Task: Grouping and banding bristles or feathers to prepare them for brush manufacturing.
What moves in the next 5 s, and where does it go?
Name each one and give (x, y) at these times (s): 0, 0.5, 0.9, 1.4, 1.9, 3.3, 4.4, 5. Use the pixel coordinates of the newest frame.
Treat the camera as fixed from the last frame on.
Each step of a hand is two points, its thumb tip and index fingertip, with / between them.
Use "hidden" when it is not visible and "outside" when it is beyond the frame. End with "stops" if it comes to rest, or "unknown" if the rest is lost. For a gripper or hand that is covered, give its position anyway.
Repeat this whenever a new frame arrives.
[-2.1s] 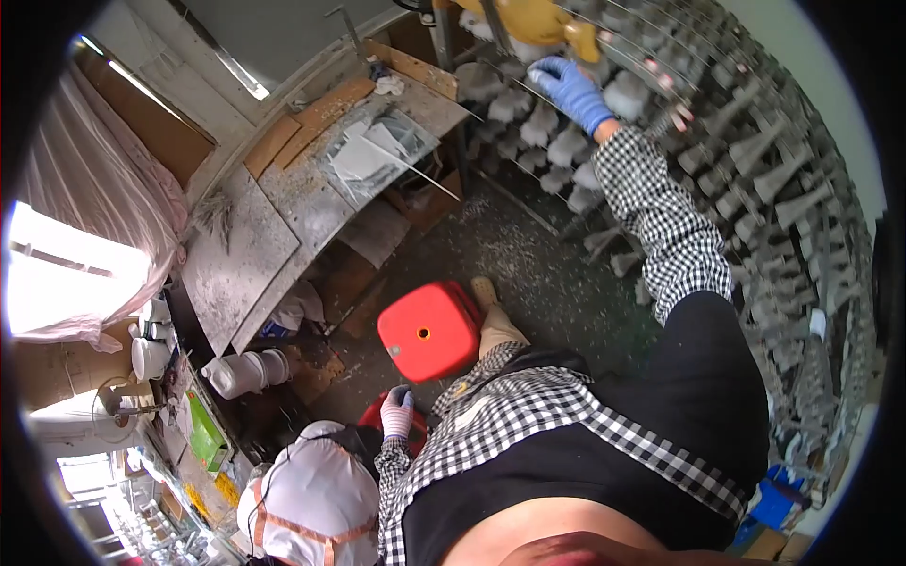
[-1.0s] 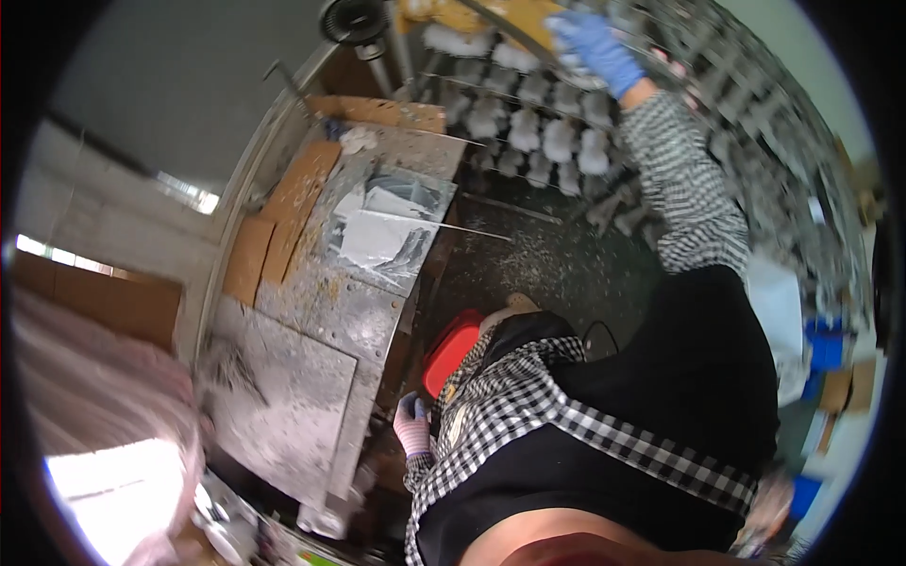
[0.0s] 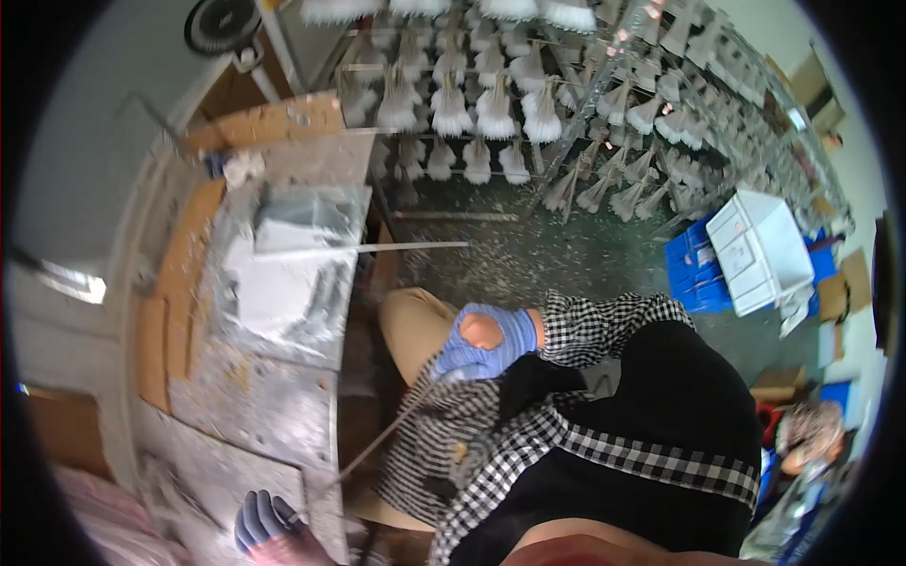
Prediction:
long thin metal rod: (385, 434) (410, 438) (465, 341) (392, 301) (294, 443) (84, 202) hidden hidden
left hand: (279, 499)/(270, 507) (331, 544)/(334, 561) (313, 492)/(307, 510) (261, 448)/(256, 461) outside unknown
right hand: (461, 381)/(443, 376) (486, 321)/(465, 315) (539, 272)/(535, 256) (504, 203)/(507, 192) (350, 225)/(337, 221) (126, 126)/(113, 127) (149, 261)/(123, 243) (207, 411)/(201, 416)

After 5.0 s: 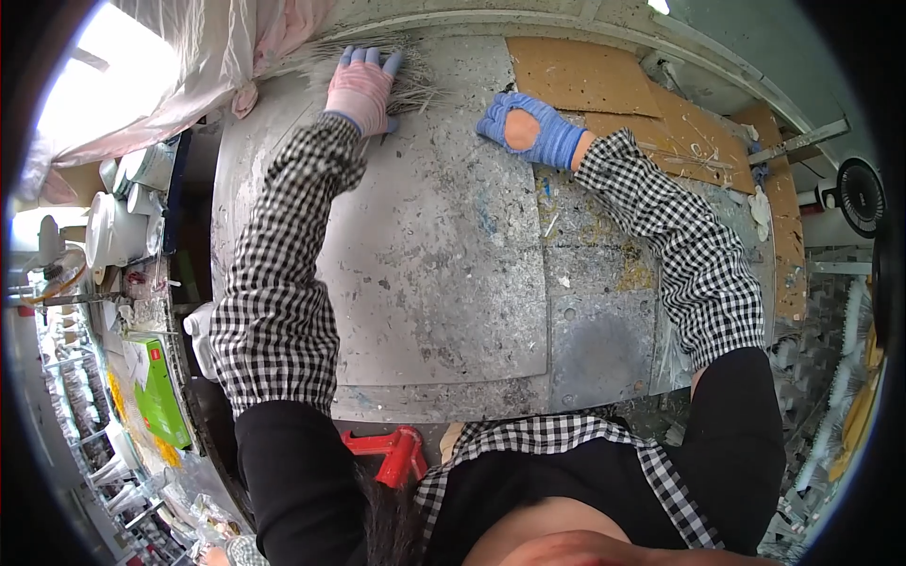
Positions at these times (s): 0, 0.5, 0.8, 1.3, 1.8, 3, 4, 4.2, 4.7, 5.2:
pile of grey bristles: (379, 74) (377, 84) (360, 91) (369, 114) (422, 258) (409, 243) (416, 239) stops
left hand: (385, 118)/(393, 50) (396, 132)/(377, 79) (395, 129)/(376, 79) (397, 159)/(382, 111) (435, 320)/(434, 271) (388, 326)/(387, 292) (390, 307)/(384, 276) (394, 301)/(385, 269) (387, 303)/(386, 242) (390, 329)/(399, 279)
right hand: (501, 133)/(488, 124) (388, 54)/(377, 38) (352, 60)/(355, 35) (361, 81)/(368, 68) (419, 217)/(420, 188) (429, 219)/(416, 212) (565, 344)/(575, 328) (611, 352)/(621, 341) (607, 369)/(613, 361) (606, 342)/(609, 333)

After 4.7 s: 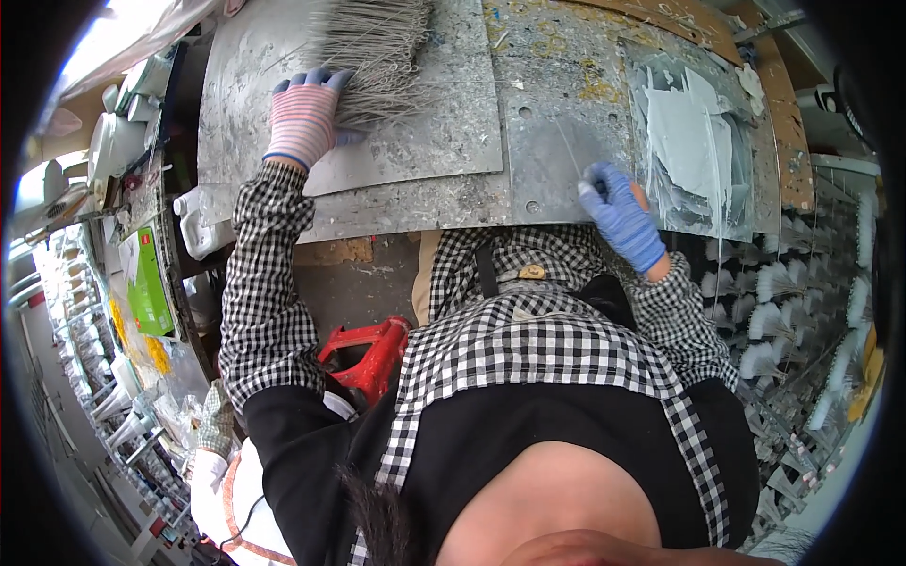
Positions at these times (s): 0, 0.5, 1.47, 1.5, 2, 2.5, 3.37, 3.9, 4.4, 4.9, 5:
pile of grey bristles: (375, 59) (370, 47) (370, 46) (370, 46) (370, 46) (370, 46) (375, 19) stops
bundle of grey bristles: hidden hidden hidden hidden hidden (353, 133) (353, 176) (357, 198) (309, 147) (454, 86) (483, 109)
left hand: (349, 129)/(347, 69) (347, 142)/(353, 86) (362, 135)/(397, 98) (312, 143)/(337, 100) (393, 146)/(364, 92) (338, 126)/(337, 111) (337, 182)/(340, 152) (345, 202)/(341, 168) (308, 163)/(300, 133) (481, 101)/(482, 96) (510, 126)/(513, 123)
right hand: (582, 184)/(590, 181) (575, 148)/(579, 145) (531, 150)/(532, 134) (538, 139)/(538, 126) (479, 89)/(468, 65) (552, 61)/(546, 55) (371, 71)/(364, 68) (457, 196)/(471, 178) (548, 141)/(551, 130) (537, 107)/(538, 90) (521, 93)/(526, 77)

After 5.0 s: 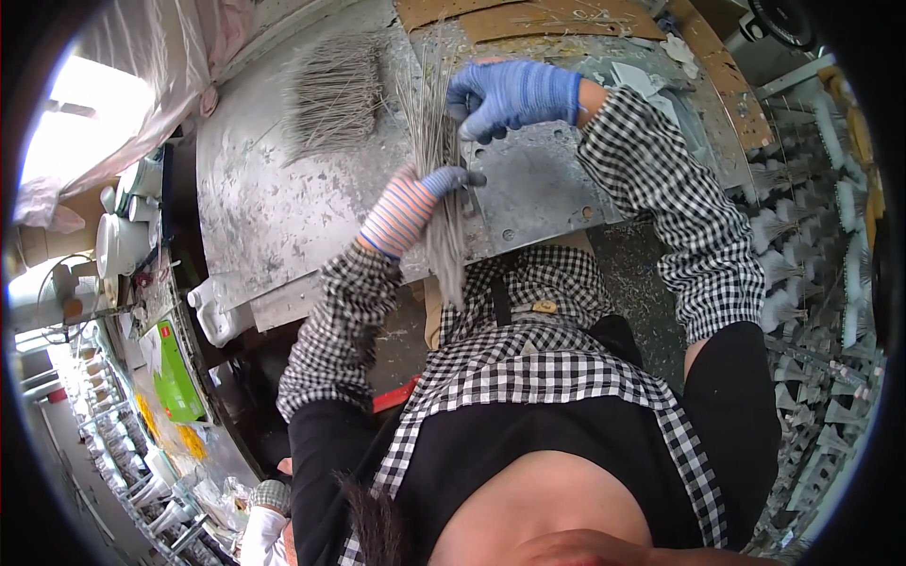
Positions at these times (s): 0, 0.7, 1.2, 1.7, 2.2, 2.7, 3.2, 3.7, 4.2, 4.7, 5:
bundle of grey bristles: (439, 163) (453, 256) (453, 241) (478, 229) (490, 252) (505, 289) (492, 175) (478, 133) (432, 175) (509, 157) (526, 165)
left hand: (463, 171)/(468, 167) (464, 230)/(474, 235) (482, 244)/(475, 223) (500, 218)/(495, 198) (521, 266)/(510, 214) (534, 266)/(513, 215) (526, 163)/(519, 137) (509, 133)/(501, 119) (368, 141)/(368, 139) (555, 165)/(542, 145) (544, 208)/(525, 161)
right hand: (465, 140)/(468, 124) (474, 102)/(473, 105) (477, 223)/(470, 207) (451, 201)/(462, 144) (454, 237)/(442, 192) (462, 225)/(437, 217) (462, 173)/(444, 156) (536, 147)/(521, 70) (570, 204)/(553, 202) (551, 199)/(544, 158) (517, 208)/(515, 161)

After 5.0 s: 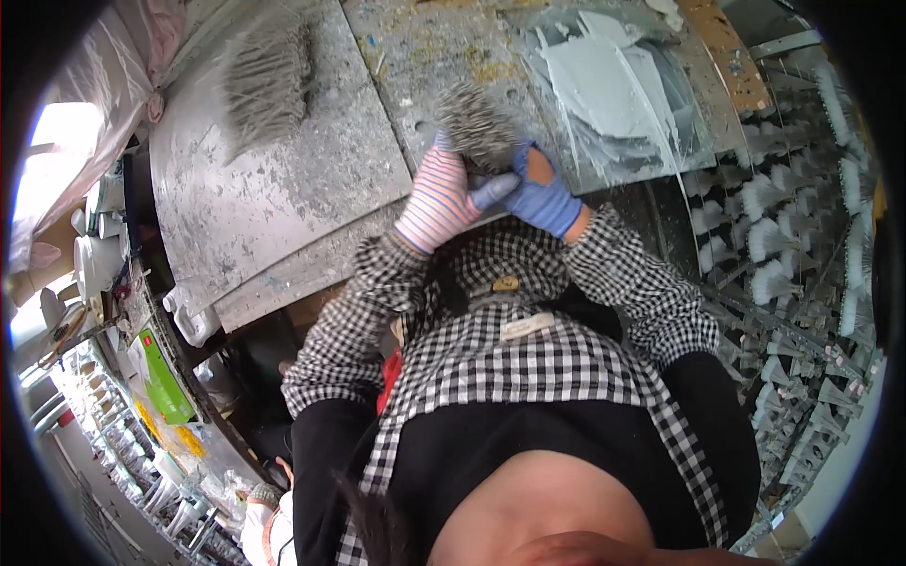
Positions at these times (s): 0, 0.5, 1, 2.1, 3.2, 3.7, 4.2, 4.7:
bundle of grey bristles: (477, 132) (502, 200) (484, 217) (478, 214) (464, 226) (475, 136) (451, 150) (432, 129)
left hand: (502, 178)/(477, 126) (484, 202)/(483, 149) (494, 272)/(488, 247) (493, 272)/(484, 247) (492, 262)/(519, 177) (508, 144)/(500, 118) (463, 127)/(460, 124) (469, 132)/(455, 107)
right hand: (468, 182)/(462, 129) (493, 179)/(477, 156) (498, 287)/(491, 267) (483, 273)/(477, 247) (496, 314)/(465, 283) (497, 104)/outside (370, 266)/(302, 201) (452, 189)/(405, 71)

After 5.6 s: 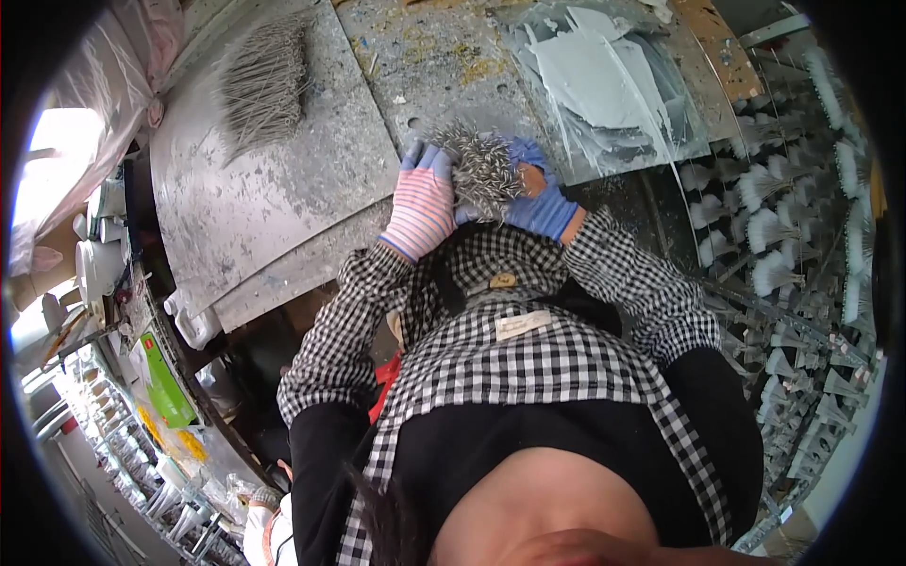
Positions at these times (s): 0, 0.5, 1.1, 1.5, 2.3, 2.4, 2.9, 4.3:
bundle of grey bristles: (481, 173) (467, 210) (487, 205) (479, 205) (457, 193) (483, 212) (452, 179) (567, 130)
smaller bundle of grey bristles: hidden hidden (435, 244) (436, 223) (396, 255) (390, 272) (398, 241) (308, 234)
left hand: (472, 208)/(455, 153) (470, 264)/(468, 247) (456, 277)/(458, 264) (453, 255)/(462, 266) (426, 292)/(430, 307) (400, 308)/(403, 316) (436, 284)/(440, 298) (358, 263)/(365, 260)
right hand: (473, 213)/(472, 159) (491, 270)/(485, 254) (514, 261)/(511, 255) (495, 263)/(483, 235) (491, 244)/(481, 216) (518, 248)/(504, 218) (471, 237)/(467, 199) (568, 183)/(570, 171)

